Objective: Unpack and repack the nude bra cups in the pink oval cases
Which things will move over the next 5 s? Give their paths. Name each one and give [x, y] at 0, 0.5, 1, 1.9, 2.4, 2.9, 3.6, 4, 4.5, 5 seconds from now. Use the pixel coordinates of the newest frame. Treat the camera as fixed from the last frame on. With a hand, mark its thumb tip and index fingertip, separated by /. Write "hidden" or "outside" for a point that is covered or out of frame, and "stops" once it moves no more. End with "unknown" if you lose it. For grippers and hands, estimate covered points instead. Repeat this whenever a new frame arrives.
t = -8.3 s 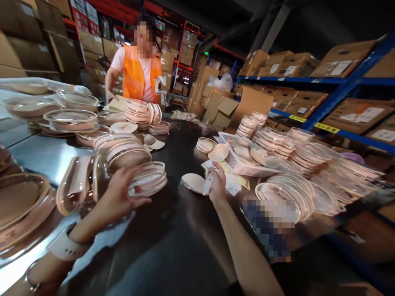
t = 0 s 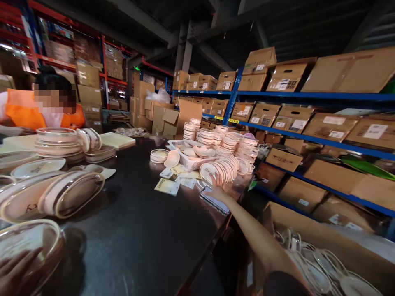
pink oval case with clear lid: hidden hidden [43, 233] [30, 242] [35, 242] [30, 219] [74, 241] [23, 234] outside outside
nude bra cups: hidden hidden hidden hidden hidden hidden [76, 238] [105, 173] [71, 236] hidden
right hand: [204, 194]/[207, 176] [196, 187]/[198, 176] [80, 215]/[89, 193] [79, 242]/[75, 249] [94, 212]/[107, 216] [96, 197]/[98, 194] [90, 227]/[82, 219] [121, 177]/[124, 177] [87, 202]/[85, 205] [92, 213]/[83, 224]

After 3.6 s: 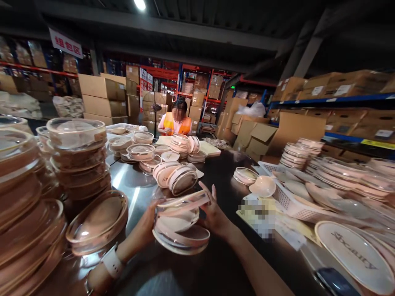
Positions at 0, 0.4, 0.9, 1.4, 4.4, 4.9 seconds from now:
pink oval case with clear lid: [181, 224] [162, 198] [156, 199] [156, 199] hidden hidden
nude bra cups: [179, 220] [210, 181] [182, 220] hidden [176, 207] [171, 218]
yellow and white branded sachet: hidden hidden hidden [193, 233] [176, 229] hidden
left hand: [164, 219]/[163, 200] [146, 203]/[148, 188] [172, 235]/[170, 206] unknown
right hand: [187, 219]/[185, 208] [221, 192]/[222, 193] [199, 202]/[193, 201] [203, 215]/[190, 216] [190, 203]/[183, 209] [190, 229]/[169, 223]

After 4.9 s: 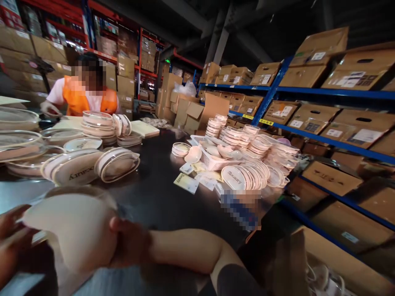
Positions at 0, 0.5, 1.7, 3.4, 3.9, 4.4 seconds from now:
pink oval case with clear lid: hidden [84, 235] [73, 229] [63, 236] [81, 207] [104, 203]
nude bra cups: [74, 229] [82, 237] [77, 204] [60, 235] [76, 208] [76, 211]
right hand: [107, 226]/[78, 234] [103, 226]/[95, 218] [79, 256]/[86, 271] [125, 184]/[134, 193] [114, 208]/[120, 218] [103, 232]/[108, 246]

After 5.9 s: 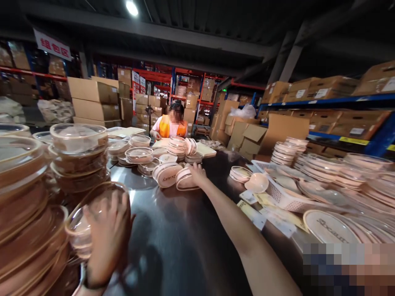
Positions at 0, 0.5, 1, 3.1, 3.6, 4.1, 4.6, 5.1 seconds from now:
pink oval case with clear lid: [98, 214] [106, 209] stops
pink oval case with clear lid: [188, 178] [184, 207] [173, 201] [160, 208] [164, 200] stops
nude bra cups: [98, 214] [116, 207] stops
nude bra cups: hidden [185, 210] [171, 205] [221, 196] [186, 235] [181, 241] [184, 245] [183, 246]
yellow and white branded sachet: [251, 214] [251, 214] [251, 214] [251, 214] [251, 214] [228, 204] [205, 200] [204, 200]
left hand: [128, 208]/[126, 194] [175, 216]/[165, 195] [166, 213]/[162, 193] [148, 194]/[151, 198] unknown
right hand: [188, 179]/[186, 166] [192, 221]/[186, 223] [190, 213]/[198, 223] [239, 181]/[231, 186] [199, 208]/[188, 211] [213, 209]/[213, 207] [204, 214]/[195, 211] [203, 214]/[195, 211]

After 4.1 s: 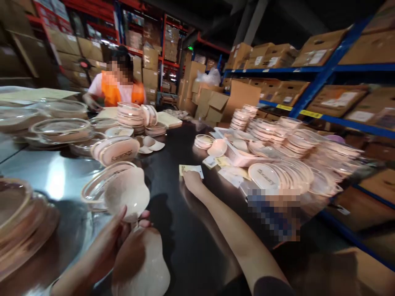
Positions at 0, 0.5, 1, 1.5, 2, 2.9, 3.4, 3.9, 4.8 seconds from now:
nude bra cups: [135, 226] [134, 233] [134, 233] [135, 233] [132, 236] [119, 231] [139, 194] [150, 182] [168, 164]
yellow and white branded sachet: [191, 171] [166, 172] [165, 173] [164, 175] [124, 213] [106, 191] [125, 211] hidden hidden
left hand: [131, 205]/[145, 214] [114, 200]/[150, 214] [115, 202]/[151, 216] [115, 202]/[151, 216] [113, 205]/[145, 205] [123, 208]/[129, 198] [135, 212]/[131, 195] unknown
right hand: [178, 178]/[177, 176] [168, 185]/[158, 185] [168, 185]/[158, 184] [168, 183]/[160, 183] [142, 219]/[139, 210] [133, 249]/[131, 239] [144, 206]/[153, 180] unknown

